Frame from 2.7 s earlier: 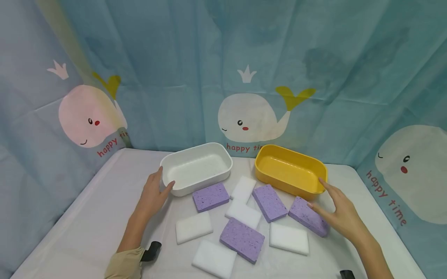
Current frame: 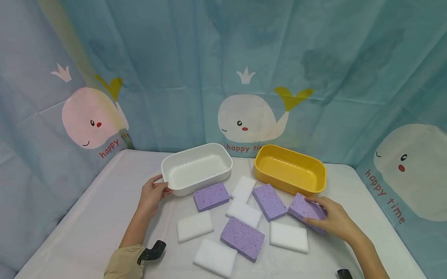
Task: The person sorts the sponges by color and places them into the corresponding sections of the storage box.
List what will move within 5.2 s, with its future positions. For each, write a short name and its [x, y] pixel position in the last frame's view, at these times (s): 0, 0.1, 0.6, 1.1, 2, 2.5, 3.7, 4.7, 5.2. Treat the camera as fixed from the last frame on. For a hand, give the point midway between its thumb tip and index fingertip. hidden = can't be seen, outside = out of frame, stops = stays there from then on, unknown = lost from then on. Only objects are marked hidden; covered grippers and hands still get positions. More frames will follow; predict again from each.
purple sponge: [308, 214] [308, 213] [308, 211] [306, 208] [288, 193] [274, 187] [243, 173] [229, 166] [223, 163]
right hand: [302, 212] [302, 211] [303, 210] [300, 205] [282, 191] [270, 185] [238, 171] [223, 164] [217, 161]

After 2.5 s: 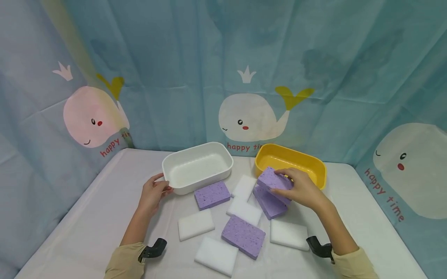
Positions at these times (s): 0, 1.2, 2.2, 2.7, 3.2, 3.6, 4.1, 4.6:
purple sponge: [275, 185] [244, 171] [230, 165] [224, 162] [220, 159] [216, 158] [213, 157] [212, 164]
right hand: [271, 184] [239, 170] [224, 163] [218, 159] [214, 156] [210, 154] [208, 152] [207, 150]

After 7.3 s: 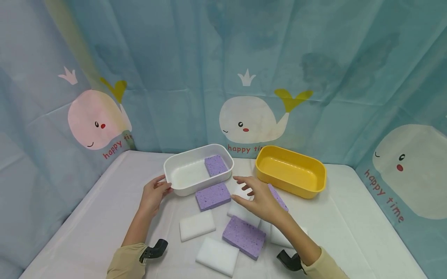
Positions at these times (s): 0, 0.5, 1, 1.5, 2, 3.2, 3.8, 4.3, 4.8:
purple sponge: [244, 237] [244, 237] [244, 237] [244, 237] [243, 238] [244, 238] [241, 234] [238, 226] [235, 216]
right hand: [228, 189] [230, 201] [231, 216] [230, 228] [231, 236] [234, 235] [233, 230] [229, 223] [227, 213]

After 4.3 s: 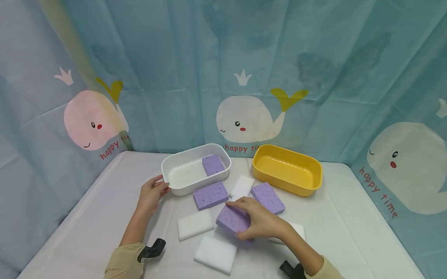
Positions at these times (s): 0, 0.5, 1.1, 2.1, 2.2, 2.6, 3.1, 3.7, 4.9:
purple sponge: [235, 224] [232, 214] [228, 203] [211, 190] [209, 190] [206, 186] [204, 179] [200, 174] [189, 165]
right hand: [227, 221] [224, 212] [221, 200] [204, 187] [203, 186] [199, 182] [196, 175] [191, 169] [181, 159]

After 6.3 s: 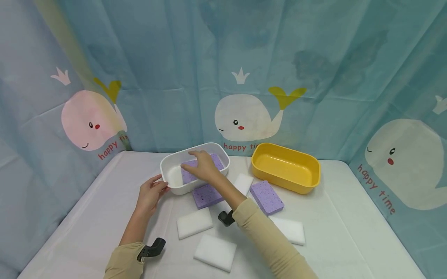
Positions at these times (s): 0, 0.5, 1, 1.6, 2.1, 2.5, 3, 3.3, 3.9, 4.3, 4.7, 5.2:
right hand: [180, 160] [187, 161] [193, 165] [200, 170] [212, 173] [220, 175] [233, 175] [239, 176] [248, 179] [252, 179] [255, 180] [255, 184]

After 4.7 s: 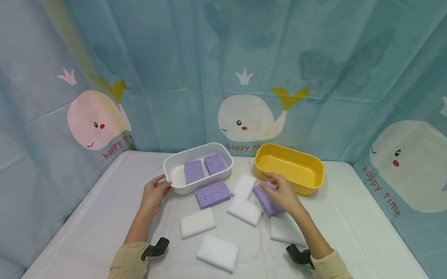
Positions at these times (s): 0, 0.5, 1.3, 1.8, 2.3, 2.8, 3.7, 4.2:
purple sponge: [267, 201] [268, 200] [268, 200] [267, 200] [267, 198] [267, 196] [265, 192] [260, 190]
right hand: [258, 181] [258, 185] [261, 194] [261, 195] [262, 192] [262, 190] [261, 188] [257, 185]

